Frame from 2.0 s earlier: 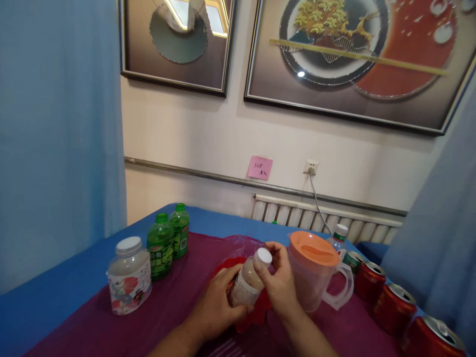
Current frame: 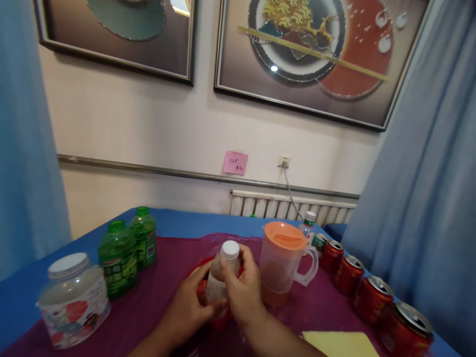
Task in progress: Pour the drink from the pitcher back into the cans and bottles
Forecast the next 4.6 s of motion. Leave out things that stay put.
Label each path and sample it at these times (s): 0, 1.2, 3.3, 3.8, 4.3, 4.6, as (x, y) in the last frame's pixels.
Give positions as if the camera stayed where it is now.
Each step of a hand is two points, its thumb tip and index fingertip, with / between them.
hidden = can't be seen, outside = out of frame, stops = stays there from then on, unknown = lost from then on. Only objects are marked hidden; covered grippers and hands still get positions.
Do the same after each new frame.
clear bottle with white and yellow label: (222, 276) (322, 253) stops
clear bottle with pink fruit label: (75, 303) (75, 303) (13, 346) (216, 268) (226, 276) (227, 276)
white bottle cap: (68, 264) (68, 264) (70, 302) (251, 281) stops
left hand: (225, 299)/(221, 261) (226, 286)/(228, 270) (219, 288)/(225, 284) (206, 295)/(213, 270) (218, 287)/(220, 259) (219, 287)/(220, 259)
right hand: (222, 261)/(229, 247) (323, 234)/(328, 237) (84, 309)/(96, 280) (241, 284)/(250, 268) (246, 289)/(248, 271) (246, 289)/(247, 272)

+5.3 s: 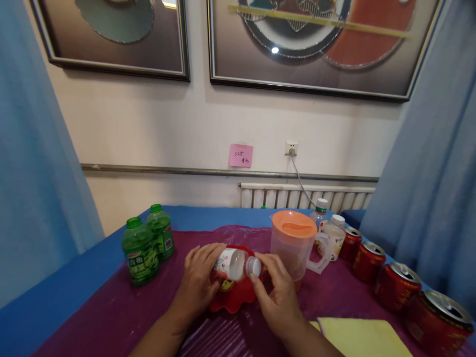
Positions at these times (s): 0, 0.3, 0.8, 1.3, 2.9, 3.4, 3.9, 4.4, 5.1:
clear bottle with pink fruit label: (230, 264) (230, 263) (224, 254) (220, 257) (230, 262) (229, 266) stops
white bottle cap: (254, 266) (255, 265) (259, 272) (239, 356) outside stops
clear pitcher with orange lid: (292, 247) (292, 247) (292, 247) (292, 247) hidden (285, 230) (277, 228) stops
left hand: (225, 271)/(227, 249) (225, 272)/(227, 248) (227, 267)/(218, 245) (229, 267)/(219, 254) (231, 281)/(224, 254) (232, 284)/(224, 255) (232, 287)/(225, 257) (232, 288)/(225, 258) (232, 290)/(226, 261)
right hand: (256, 276)/(254, 258) (255, 275)/(255, 258) (256, 281)/(252, 266) outside unknown

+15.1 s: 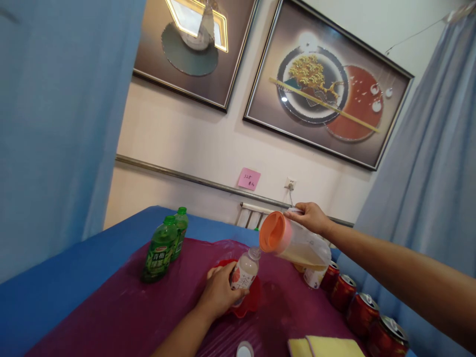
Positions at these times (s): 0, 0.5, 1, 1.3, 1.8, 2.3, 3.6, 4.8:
clear pitcher with orange lid: (294, 242) (294, 242) (294, 243) (294, 243) (295, 243) (294, 243) (294, 245) (288, 268)
right hand: (284, 214)/(302, 218) (284, 214)/(302, 219) (283, 215)/(302, 219) (284, 215)/(302, 219) (284, 215)/(302, 220) (284, 215)/(302, 219) (283, 217)/(300, 221) (310, 246)/(312, 264)

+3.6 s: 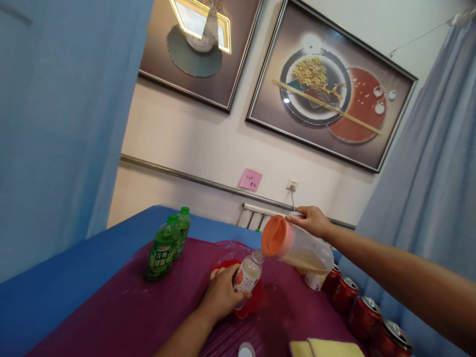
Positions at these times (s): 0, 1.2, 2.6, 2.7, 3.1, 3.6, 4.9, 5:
clear bottle with pink fruit label: (248, 277) (244, 270) (243, 262) (243, 267) (246, 273) (254, 278) stops
white bottle cap: (246, 351) (246, 351) (261, 284) (272, 252) (270, 258) (271, 262) stops
clear pitcher with orange lid: (297, 246) (289, 270) (299, 263) stops
left hand: (247, 296)/(243, 270) (245, 284)/(241, 261) (248, 277)/(241, 261) (247, 279)/(241, 260) (247, 290)/(245, 261) (255, 300)/(253, 267) (254, 299)/(256, 265) (256, 299)/(257, 265)
right hand: (285, 218)/(302, 222) (312, 248)/(313, 265) (257, 298)/(249, 274) (268, 263)/(265, 249) (266, 267)/(272, 260) (267, 272)/(268, 256) (269, 270)/(270, 259) (267, 271)/(269, 261)

